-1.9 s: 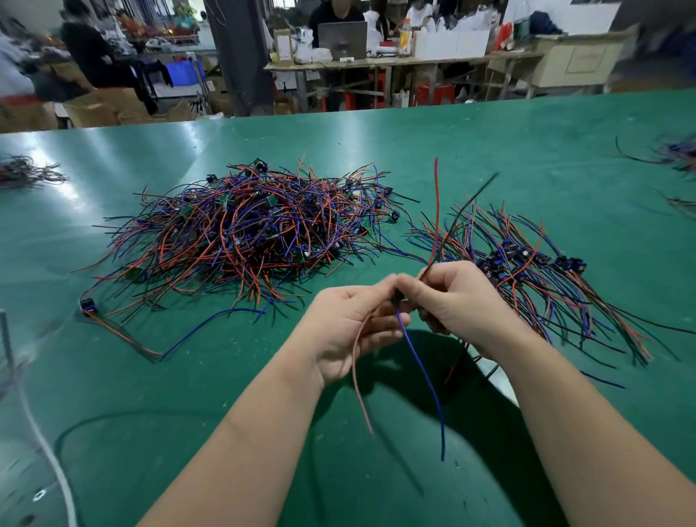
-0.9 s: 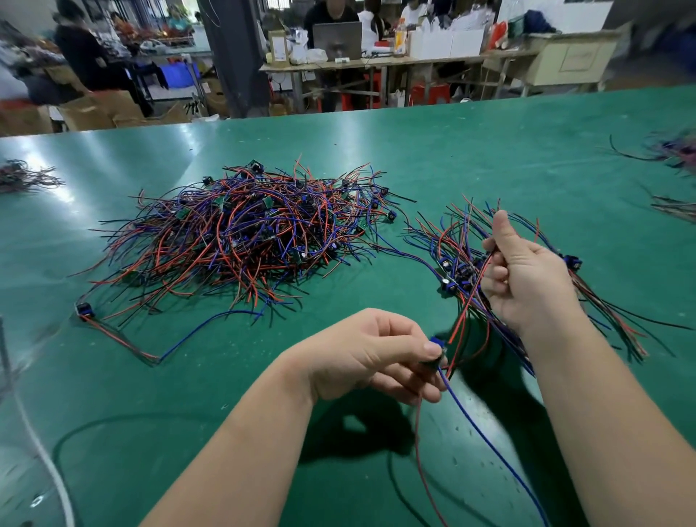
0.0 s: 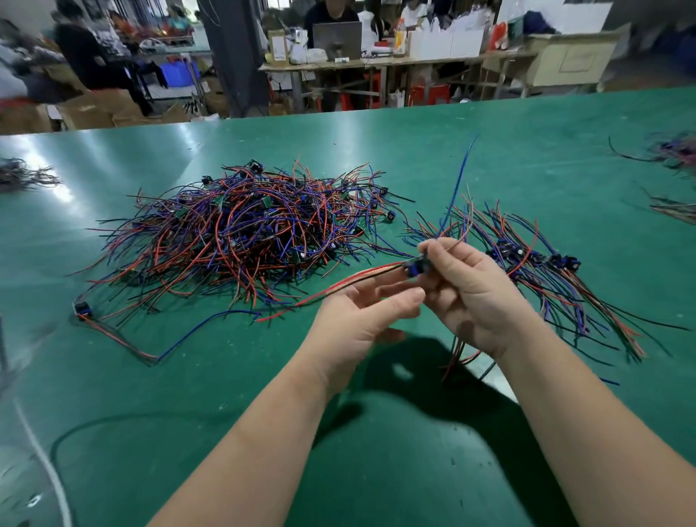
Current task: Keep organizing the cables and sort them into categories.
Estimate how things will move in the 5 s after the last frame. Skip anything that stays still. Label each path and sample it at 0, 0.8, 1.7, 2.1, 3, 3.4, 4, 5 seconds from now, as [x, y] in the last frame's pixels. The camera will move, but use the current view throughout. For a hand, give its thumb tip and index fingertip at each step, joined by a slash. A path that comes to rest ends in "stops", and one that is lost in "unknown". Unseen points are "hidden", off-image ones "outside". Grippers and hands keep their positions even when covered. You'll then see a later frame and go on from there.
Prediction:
black connector with colored wires: [418, 266] [425, 315] [399, 298] [537, 228] hidden hidden hidden hidden
black connector with colored wires: hidden hidden hidden hidden hidden [327, 260] [393, 256] [441, 346]
left hand: [431, 300]/[425, 278] [437, 323]/[426, 339] [425, 319]/[406, 313] [346, 272]/[343, 256] [319, 294]/[305, 281] [342, 254]/[345, 243] [379, 261]/[371, 229] [453, 359]/[435, 358]
right hand: [428, 251]/[420, 250] [467, 236]/[478, 237] [395, 301]/[394, 293] [531, 225]/[529, 219] [482, 253]/[479, 241] [413, 276]/[400, 261] [452, 232]/[437, 233] [490, 230]/[499, 235]

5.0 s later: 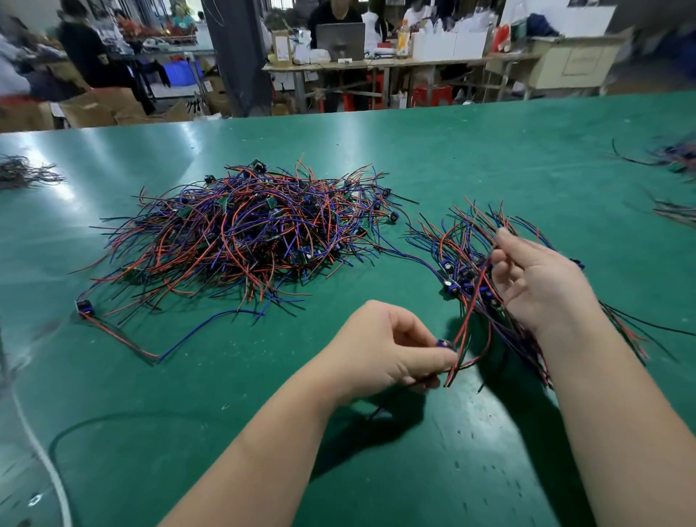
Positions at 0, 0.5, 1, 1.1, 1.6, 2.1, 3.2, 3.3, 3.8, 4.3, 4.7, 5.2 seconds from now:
black connector with colored wires: [444, 348] [381, 253] [442, 265] [429, 291] [439, 356] [387, 298] hidden hidden hidden hidden hidden hidden
black connector with colored wires: hidden hidden hidden hidden hidden hidden hidden hidden hidden [371, 316] [401, 270] [427, 251]
left hand: [456, 361]/[438, 360] [377, 257]/[387, 261] [426, 293]/[418, 292] [404, 273]/[411, 294] [452, 351]/[445, 358] [393, 282]/[383, 289] [300, 271]/[291, 265] [316, 254]/[302, 240] [463, 343]/[467, 288] [387, 324]/[381, 302] [351, 318]/[353, 277] [403, 267]/[410, 295]
right hand: [493, 232]/[503, 238] [409, 291]/[406, 263] [439, 246]/[429, 252] [425, 269]/[418, 276] [472, 238]/[471, 242] [417, 256]/[418, 248] [469, 267]/[466, 265] [464, 264]/[457, 260] [398, 286]/[386, 269] [419, 263]/[402, 267] [478, 216]/[462, 229] [492, 207]/[474, 224]

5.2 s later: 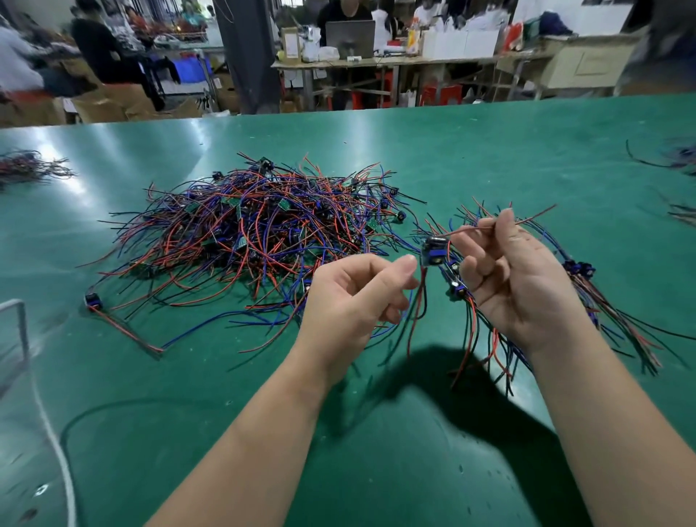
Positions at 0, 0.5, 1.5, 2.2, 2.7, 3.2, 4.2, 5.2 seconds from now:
black connector with colored wires: [435, 251] [378, 245] [416, 260] [458, 273] [429, 311] [447, 329] [377, 240] [426, 297]
left hand: [411, 267]/[417, 296] [404, 253]/[407, 266] [418, 257]/[400, 206] [437, 285]/[440, 304] [446, 311]/[442, 328] [468, 343]/[465, 354] [371, 238]/[371, 232] [433, 285]/[434, 286]
right hand: [503, 208]/[484, 225] [471, 217]/[453, 245] [443, 231]/[389, 261] [457, 239]/[444, 251] [425, 285]/[423, 293] [492, 228]/[494, 236] [407, 290]/[393, 259] [417, 263]/[412, 280]

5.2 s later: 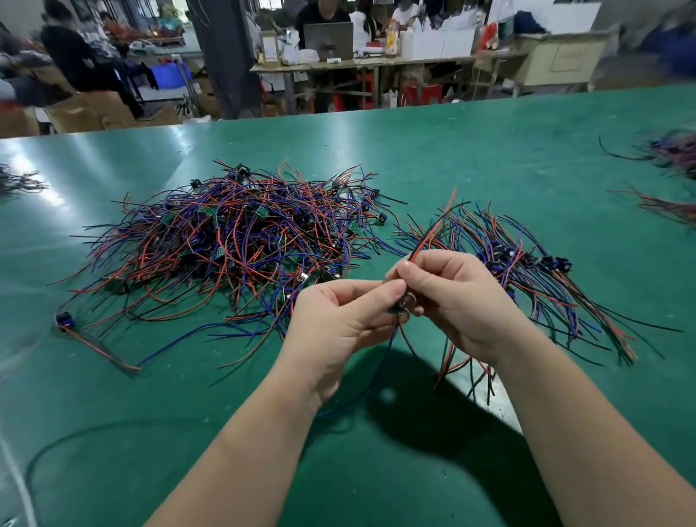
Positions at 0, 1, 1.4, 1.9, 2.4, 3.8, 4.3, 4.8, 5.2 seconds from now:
black connector with colored wires: [403, 301] [371, 281] [458, 217] [512, 293] hidden hidden hidden hidden hidden
black connector with colored wires: hidden hidden hidden hidden [358, 331] [451, 253] [489, 276] [405, 300] [446, 336]
left hand: [408, 289]/[410, 290] [376, 267]/[377, 269] [351, 247]/[375, 258] [337, 294]/[353, 283] [352, 329]/[353, 326] [343, 270]/[339, 310] [281, 227]/[400, 273] [423, 312]/[415, 328] [458, 348]/[447, 354]
right hand: [394, 267]/[389, 284] [385, 272]/[392, 253] [454, 224]/[462, 211] [514, 299]/[515, 291] [452, 267]/[436, 264] [475, 214]/[460, 215] [461, 223]/[440, 219] [391, 273]/[390, 277] [449, 247]/[444, 248]

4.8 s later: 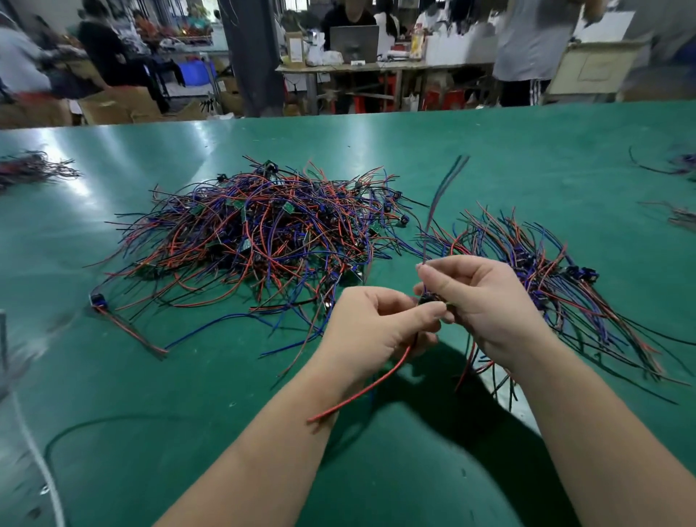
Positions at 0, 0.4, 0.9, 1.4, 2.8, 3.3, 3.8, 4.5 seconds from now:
black connector with colored wires: [431, 301] [469, 339] [461, 338] [477, 373] [437, 274] [433, 315] [449, 349] [412, 275]
left hand: [449, 313]/[439, 329] [482, 351]/[471, 357] [475, 350]/[473, 339] [482, 382]/[475, 376] [429, 278]/[445, 307] [451, 315]/[442, 331] [468, 353]/[454, 370] [396, 256]/[429, 287]
right hand: [418, 273]/[416, 278] [475, 251]/[470, 252] [518, 226]/[514, 235] [501, 233]/[499, 249] [453, 257]/[434, 234] [450, 254]/[444, 264] [513, 238]/[501, 264] [403, 283]/[412, 274]

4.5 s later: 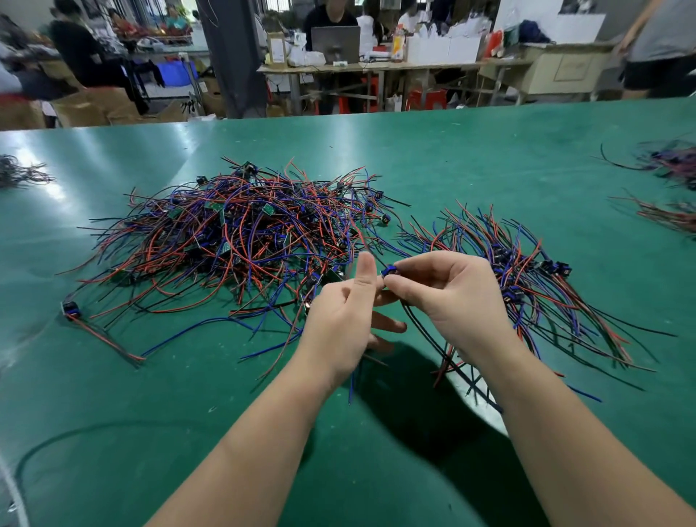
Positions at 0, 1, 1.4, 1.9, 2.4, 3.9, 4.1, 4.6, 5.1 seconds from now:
black connector with colored wires: [390, 273] [513, 270] hidden hidden hidden hidden hidden hidden hidden
black connector with colored wires: hidden [342, 327] [376, 270] [390, 259] [400, 265] [423, 359] [428, 360] [381, 268] [410, 302]
left hand: [372, 255]/[408, 284] [334, 319]/[349, 308] [349, 267]/[349, 262] [380, 276]/[364, 235] [403, 275]/[416, 278] [438, 370]/[420, 371] [437, 374]/[433, 368] [399, 276]/[375, 272] [409, 293]/[407, 294]
right hand: [382, 281]/[391, 272] [522, 275]/[507, 253] [383, 326]/[368, 282] [420, 264]/[406, 240] [449, 258]/[421, 235] [461, 246]/[459, 259] [467, 248]/[469, 266] [404, 292]/[393, 276] [403, 277]/[403, 277]

